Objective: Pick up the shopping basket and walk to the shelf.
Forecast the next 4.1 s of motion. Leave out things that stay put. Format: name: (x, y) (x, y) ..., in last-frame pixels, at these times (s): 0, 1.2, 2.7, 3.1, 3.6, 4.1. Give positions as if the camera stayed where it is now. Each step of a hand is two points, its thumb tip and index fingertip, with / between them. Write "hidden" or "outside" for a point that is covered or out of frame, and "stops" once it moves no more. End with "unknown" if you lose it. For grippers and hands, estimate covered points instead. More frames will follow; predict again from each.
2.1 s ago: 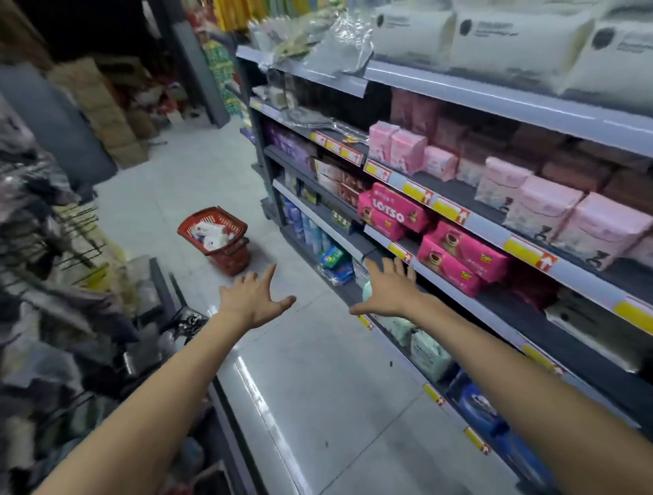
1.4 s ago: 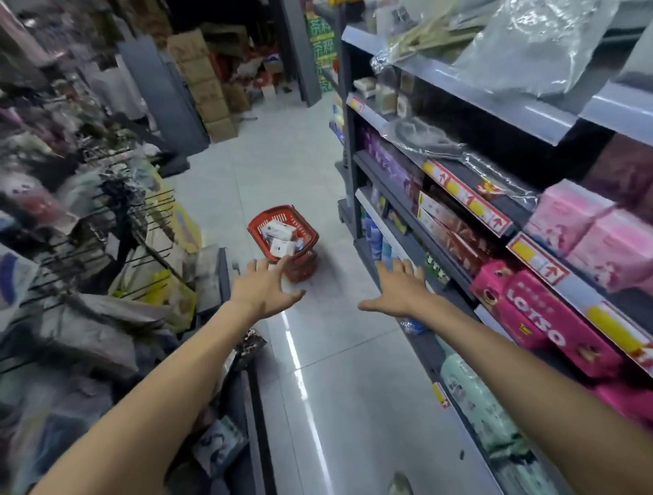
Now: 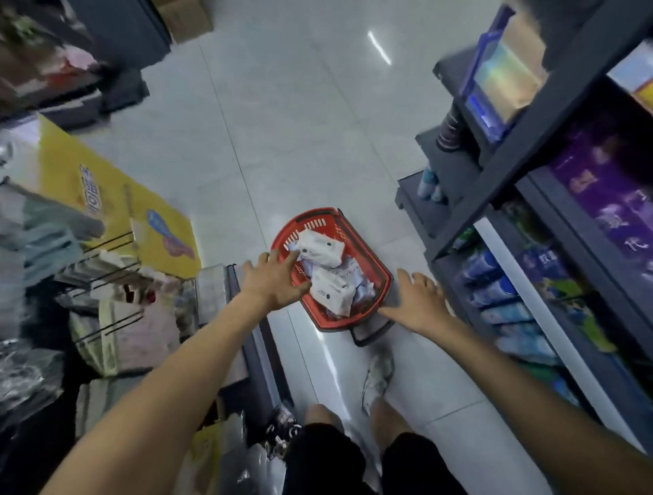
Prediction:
red shopping basket: (332, 270) (329, 269) (472, 477) outside outside outside
left hand: (314, 280)/(296, 247) (316, 227)/(301, 219) (469, 375)/(447, 354) outside outside unknown
right hand: (377, 310)/(400, 271) (358, 298)/(367, 311) outside outside outside unknown

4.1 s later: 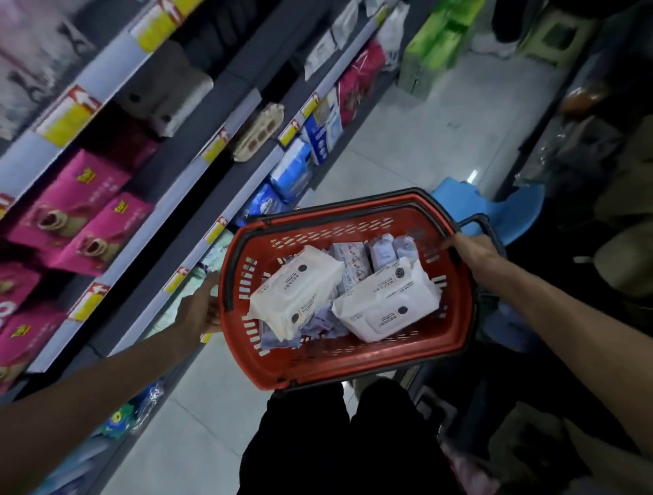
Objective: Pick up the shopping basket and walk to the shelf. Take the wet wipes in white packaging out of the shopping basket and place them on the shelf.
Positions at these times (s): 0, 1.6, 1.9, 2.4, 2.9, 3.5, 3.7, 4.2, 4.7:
red shopping basket: (347, 291) (400, 82) (391, 105) (367, 134) (366, 133) (373, 134) stops
white wet wipes pack: (296, 292) (296, 292) (296, 292) (296, 292) (296, 292) (296, 292) (296, 292) (347, 159) (349, 155)
left hand: (222, 271)/(233, 307) (333, 135)/(346, 162) (340, 153)/(347, 168) (317, 172)/(332, 178) (316, 165)/(321, 174) (337, 161)/(325, 177) (351, 160)/(329, 165) (357, 163)/(333, 162) (359, 163)/(334, 154)
right hand: (439, 248)/(445, 252) (420, 40)/(421, 46) (409, 72)/(410, 75) (380, 105)/(384, 104) (378, 102)/(380, 102) (380, 103)/(385, 95) (381, 109)/(386, 91) (375, 130)/(371, 124) (373, 128)/(368, 120)

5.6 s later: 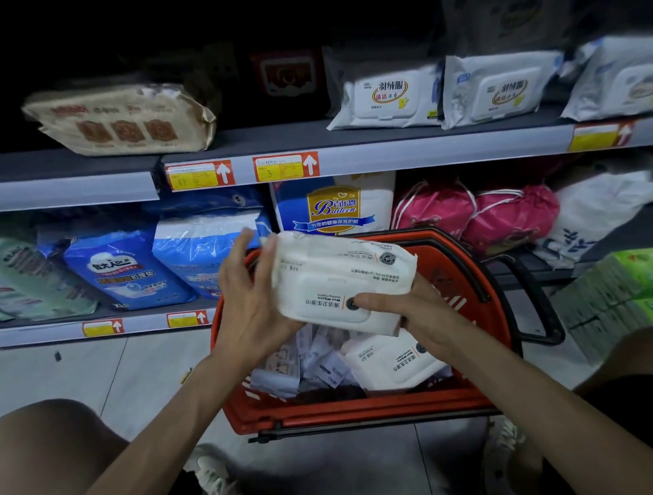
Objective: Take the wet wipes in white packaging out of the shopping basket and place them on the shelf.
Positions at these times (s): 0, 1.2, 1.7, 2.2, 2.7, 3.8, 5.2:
white wet wipes pack: (342, 283) (326, 266) (296, 242) (25, 93) outside outside outside
white wet wipes pack: (396, 357) (396, 357) (396, 357) hidden hidden hidden (405, 344)
left hand: (320, 307)/(271, 232) (278, 272)/(281, 267) (210, 239)/(253, 240) outside outside outside (362, 363)/(354, 319)
right hand: (359, 306)/(356, 266) (382, 268)/(375, 227) (363, 229)/(352, 246) (151, 79)/(189, 40) outside outside (417, 353)/(407, 301)

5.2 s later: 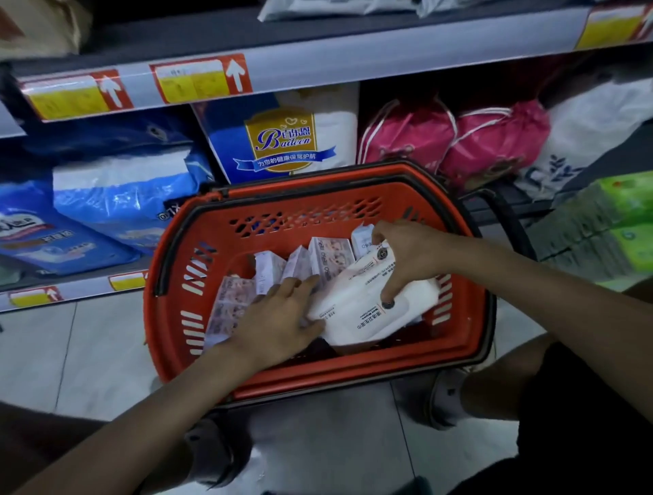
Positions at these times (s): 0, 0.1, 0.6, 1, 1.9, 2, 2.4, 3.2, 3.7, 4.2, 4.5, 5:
white wet wipes pack: (372, 296) (373, 296) (327, 302) (311, 303) (262, 203) (265, 199) (296, 179) (225, 155) hidden hidden hidden hidden
left hand: (325, 320)/(315, 272) (328, 320)/(321, 272) (341, 326)/(327, 261) (323, 323)/(308, 269) (228, 211)/(254, 212) (218, 209)/(253, 213) (195, 205)/(227, 181) (138, 191)/(172, 182) outside unknown
right hand: (383, 307)/(374, 250) (384, 307)/(385, 268) (339, 320)/(304, 254) (320, 314)/(278, 231) (301, 251)/(307, 156) (302, 237)/(315, 149) (354, 183)/(339, 167) (307, 171)/(314, 116) outside unknown

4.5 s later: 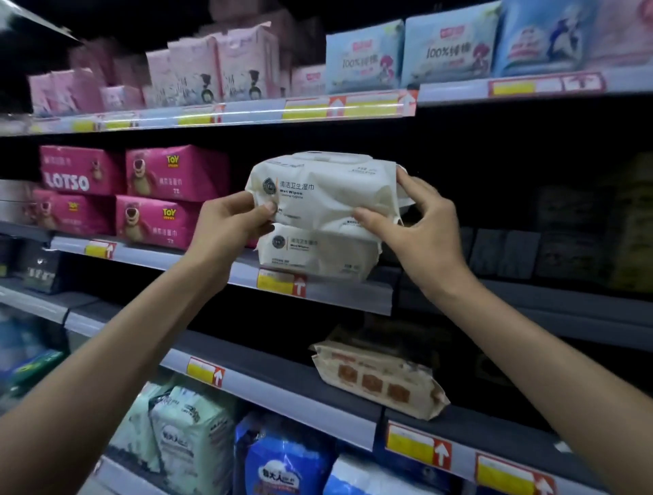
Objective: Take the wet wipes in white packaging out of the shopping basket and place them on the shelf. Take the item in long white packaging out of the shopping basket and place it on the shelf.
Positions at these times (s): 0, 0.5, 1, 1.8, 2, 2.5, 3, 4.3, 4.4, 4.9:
left hand: (272, 208)/(279, 205) (282, 216)/(272, 218) (353, 277)/(324, 232) outside outside outside outside outside outside outside
right hand: (357, 209)/(386, 167) (335, 218)/(360, 204) (379, 272)/(414, 206) outside outside outside outside outside outside outside

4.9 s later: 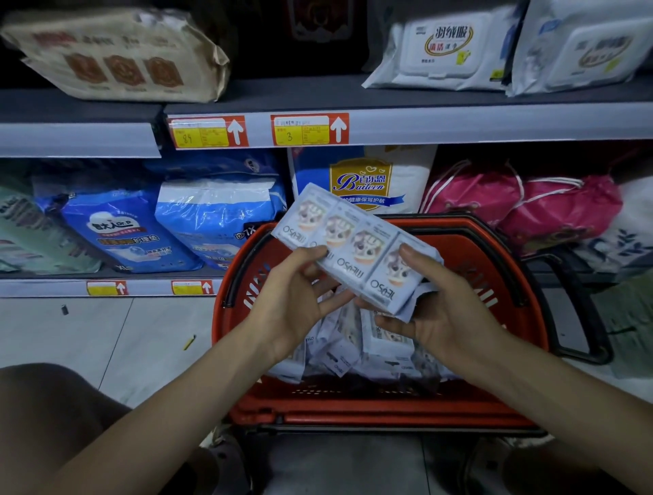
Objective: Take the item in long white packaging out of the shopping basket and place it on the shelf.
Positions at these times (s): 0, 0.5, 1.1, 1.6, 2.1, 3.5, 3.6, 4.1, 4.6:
long white tissue multipack: (355, 250) (327, 237) (364, 155) hidden hidden outside outside outside hidden
left hand: (332, 252)/(337, 246) (301, 229)/(310, 226) (293, 211)/(273, 158) outside unknown
right hand: (404, 254)/(382, 248) (369, 304)/(363, 228) (401, 219)/(404, 195) (331, 66)/outside unknown

